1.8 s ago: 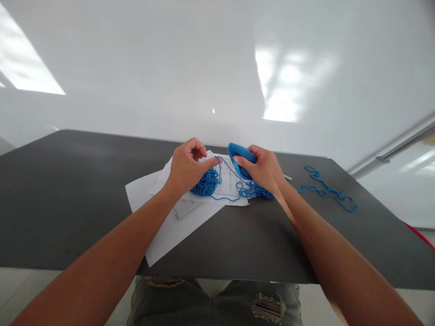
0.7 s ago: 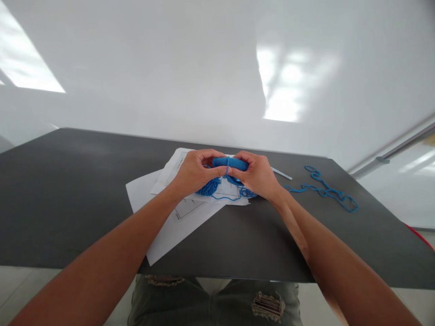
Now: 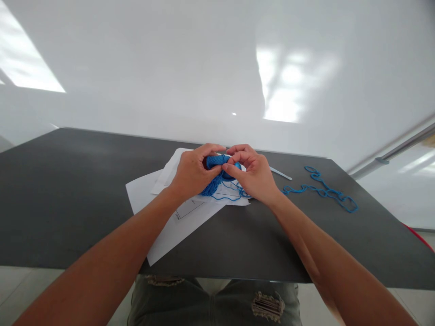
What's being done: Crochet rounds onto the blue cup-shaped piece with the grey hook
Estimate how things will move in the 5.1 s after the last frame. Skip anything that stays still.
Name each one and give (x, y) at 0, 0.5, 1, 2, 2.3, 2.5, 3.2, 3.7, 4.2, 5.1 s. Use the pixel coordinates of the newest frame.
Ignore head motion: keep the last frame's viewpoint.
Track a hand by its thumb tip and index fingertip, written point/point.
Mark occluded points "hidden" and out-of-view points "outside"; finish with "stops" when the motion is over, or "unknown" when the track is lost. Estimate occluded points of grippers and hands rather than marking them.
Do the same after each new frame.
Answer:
blue cup-shaped crochet piece: (222, 163) (217, 161) (207, 146) (221, 152) (236, 133) (280, 60) hidden outside (313, 121) (237, 167)
blue yarn ball: (209, 185) (209, 185) (209, 185) (209, 185) (209, 185) (233, 166) (211, 169) (207, 175) (209, 175) (212, 172)
left hand: (223, 165)/(226, 152) (221, 163)/(223, 148) (209, 145)/(203, 134) (222, 153)/(213, 142) (219, 152)/(206, 130) (234, 178)/(223, 146) (214, 175)/(215, 151) (204, 178)/(215, 162) (216, 176)/(222, 166) (211, 175)/(216, 164)
right hand: (224, 165)/(228, 169) (224, 165)/(227, 168) (244, 159)/(248, 161) (220, 168)/(228, 123) (221, 144)/(234, 137) (250, 72)/(272, 69) unknown

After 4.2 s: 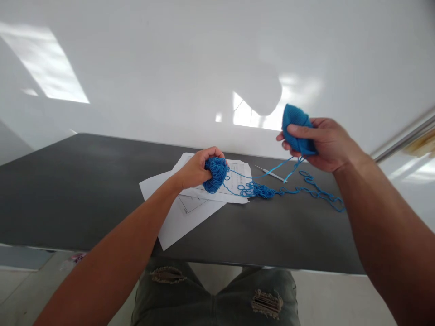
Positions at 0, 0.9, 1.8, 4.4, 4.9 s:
blue cup-shaped crochet piece: (298, 129) (238, 166) (266, 153) hidden hidden
blue yarn ball: (215, 173) (217, 171) (209, 172) (188, 171) (188, 171)
left hand: (220, 175)/(225, 166) (215, 175)/(220, 165) (210, 175)/(206, 170) (167, 124)/(162, 122) (186, 136)/(181, 129)
right hand: (282, 128)/(286, 131) (230, 162)/(227, 168) (267, 152)/(256, 155) unknown

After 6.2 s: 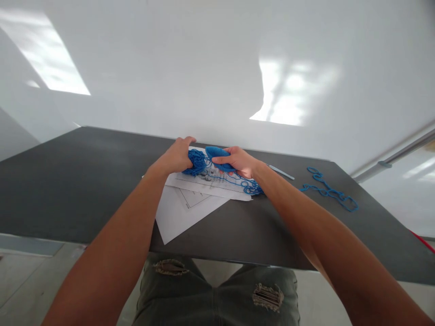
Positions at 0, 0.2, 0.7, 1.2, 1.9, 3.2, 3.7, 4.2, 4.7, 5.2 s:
blue cup-shaped crochet piece: (220, 158) (256, 129) (350, 105) (386, 101) (367, 119) outside outside outside outside outside
blue yarn ball: (194, 162) (194, 156) (166, 154) (165, 158) (181, 158) stops
left hand: (191, 167)/(196, 142) (185, 159)/(194, 140) (170, 149)/(169, 142) (175, 142)/(174, 136) (142, 105)/(170, 113) (180, 157)/(181, 149) (211, 150)/(214, 145) (239, 160)/(253, 162) (234, 143)/(229, 155) (241, 171)/(252, 173)
right hand: (210, 160)/(216, 161) (244, 129)/(250, 132) (331, 100)/(339, 106) (370, 99)/(377, 100) (343, 124)/(353, 121) outside unknown

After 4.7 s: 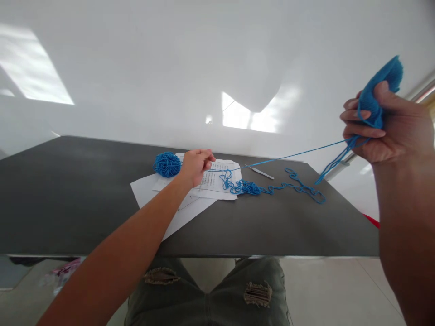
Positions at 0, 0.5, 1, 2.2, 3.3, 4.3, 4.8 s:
blue cup-shaped crochet piece: (378, 93) (390, 78) (398, 76) (330, 125) (312, 134) (320, 95) (329, 94)
left hand: (218, 148)/(214, 159) (226, 173)/(236, 175) (233, 175)/(234, 181) (210, 156)/(206, 163) (192, 156)/(196, 140) (210, 170)/(222, 173) (211, 173)/(219, 168)
right hand: (372, 87)/(370, 98) (361, 65)/(377, 89) (369, 60)/(383, 85) (313, 128)/(326, 125) (298, 137)/(307, 136) (303, 95)/(315, 103) unknown

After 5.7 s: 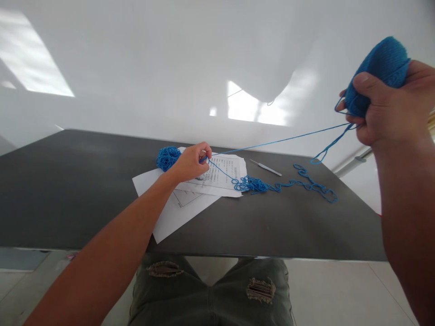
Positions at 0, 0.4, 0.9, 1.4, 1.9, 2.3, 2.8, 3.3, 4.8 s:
blue cup-shaped crochet piece: (377, 75) (379, 76) (375, 81) (367, 87) (332, 105) (289, 126) (230, 164) (221, 168) (211, 155)
left hand: (205, 168)/(208, 160) (210, 167)/(213, 164) (214, 164)/(214, 163) (215, 162)/(214, 157) (213, 160)/(220, 149) (217, 162)/(219, 147) (211, 154)/(211, 153) (220, 158)/(221, 156) (212, 148)/(212, 144)
right hand: (351, 83)/(364, 86) (352, 84)/(365, 88) (351, 89)/(372, 89) (342, 93)/(359, 95) (313, 109)/(328, 108) (272, 127)/(284, 126) (229, 172)/(229, 170) (218, 182)/(217, 172) (245, 150)/(250, 140)

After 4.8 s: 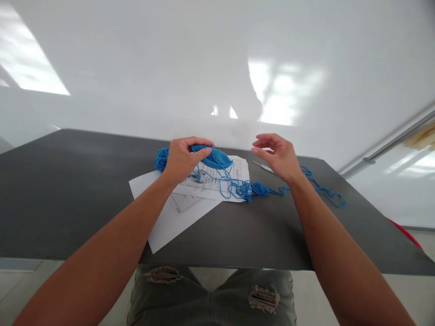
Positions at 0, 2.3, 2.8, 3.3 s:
blue cup-shaped crochet piece: (212, 158) hidden hidden outside
left hand: (214, 150)/(214, 146) (130, 129)/(134, 122) (141, 96)/(134, 105) (113, 40)/(109, 36)

